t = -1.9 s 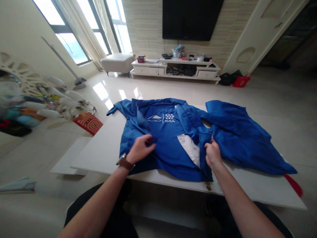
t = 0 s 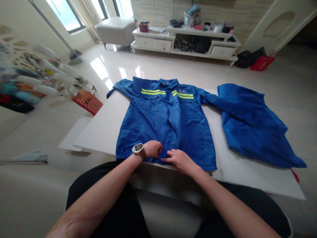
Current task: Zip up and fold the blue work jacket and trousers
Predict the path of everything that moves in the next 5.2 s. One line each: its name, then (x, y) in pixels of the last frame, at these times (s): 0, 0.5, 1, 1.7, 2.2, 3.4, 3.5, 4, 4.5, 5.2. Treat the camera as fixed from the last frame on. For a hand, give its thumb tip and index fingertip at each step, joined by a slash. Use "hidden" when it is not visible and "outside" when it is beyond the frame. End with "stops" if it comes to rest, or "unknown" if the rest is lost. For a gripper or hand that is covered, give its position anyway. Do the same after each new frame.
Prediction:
blue work jacket with reflective stripes: (166, 122) (167, 121) (166, 121) (167, 121) (167, 121) (167, 120) (167, 120) (167, 121) (167, 121) (168, 131)
left hand: (157, 157)/(159, 154) (159, 158)/(160, 154) (162, 163)/(160, 154) (165, 164)/(160, 154) (165, 163)/(162, 153) (164, 163)/(162, 153) (164, 163)/(162, 152) (165, 162)/(162, 153) (165, 165)/(163, 153) (163, 145)/(165, 136)
right hand: (170, 163)/(161, 160) (169, 164)/(161, 162) (166, 165)/(165, 164) (167, 160)/(168, 162) (168, 159)/(169, 161) (168, 159)/(169, 161) (168, 159)/(169, 161) (168, 159)/(169, 161) (172, 152)/(169, 149) (178, 151)/(175, 146)

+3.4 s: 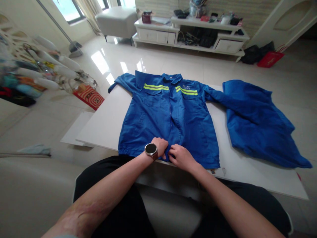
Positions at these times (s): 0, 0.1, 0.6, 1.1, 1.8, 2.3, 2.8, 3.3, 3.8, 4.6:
blue work jacket with reflective stripes: (169, 117) (169, 117) (169, 118) (169, 117) (170, 128) (169, 131) (167, 132) (167, 135) (166, 134) (163, 134)
left hand: (166, 160)/(164, 149) (166, 159)/(164, 149) (167, 158)/(164, 149) (167, 161)/(165, 149) (165, 142)/(168, 133) (166, 141)/(168, 133) (165, 139)/(167, 134) (167, 140)/(167, 138) (167, 130)/(166, 129) (159, 121)/(161, 114)
right hand: (169, 155)/(171, 158) (170, 155)/(171, 158) (170, 155)/(170, 158) (174, 149)/(171, 146) (180, 148)/(177, 143) (182, 149)/(177, 141) (178, 151)/(174, 145) (174, 153)/(178, 158) (175, 146)/(174, 147) (178, 148)/(177, 148)

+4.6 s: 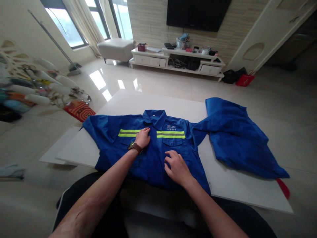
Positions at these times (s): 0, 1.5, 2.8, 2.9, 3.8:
left hand: (149, 136)/(151, 129) (152, 134)/(152, 126) (152, 135)/(153, 128) (152, 135)/(153, 128) (153, 155)/(150, 140)
right hand: (166, 164)/(165, 164) (168, 171)/(167, 172) (166, 172)/(164, 173) (166, 172)/(164, 173) (178, 157)/(175, 152)

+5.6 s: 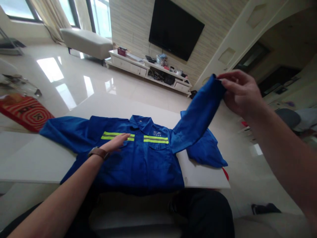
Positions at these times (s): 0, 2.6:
right hand: (222, 86)/(219, 79) (169, 166)/(165, 158)

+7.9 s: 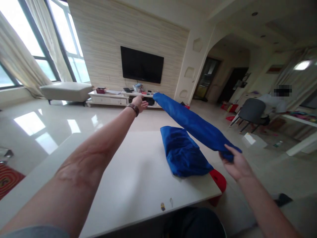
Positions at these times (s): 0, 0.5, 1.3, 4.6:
blue work jacket with reflective stripes: (194, 124) (184, 151) (183, 149) (52, 148)
left hand: (144, 97)/(147, 99) (100, 179)/(99, 174) (97, 186)/(97, 177) (98, 170)/(83, 164)
right hand: (224, 145)/(226, 143) (184, 168)/(186, 175) (175, 161)/(172, 156) (63, 89)/(45, 87)

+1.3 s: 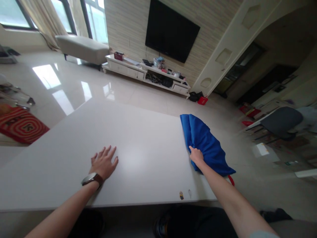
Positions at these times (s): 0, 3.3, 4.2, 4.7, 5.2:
blue work jacket with reflective stripes: (206, 144) (88, 107) outside outside (222, 179)
left hand: (116, 157)/(116, 148) (126, 145)/(112, 134) unknown
right hand: (194, 154)/(190, 147) (123, 5)/outside unknown

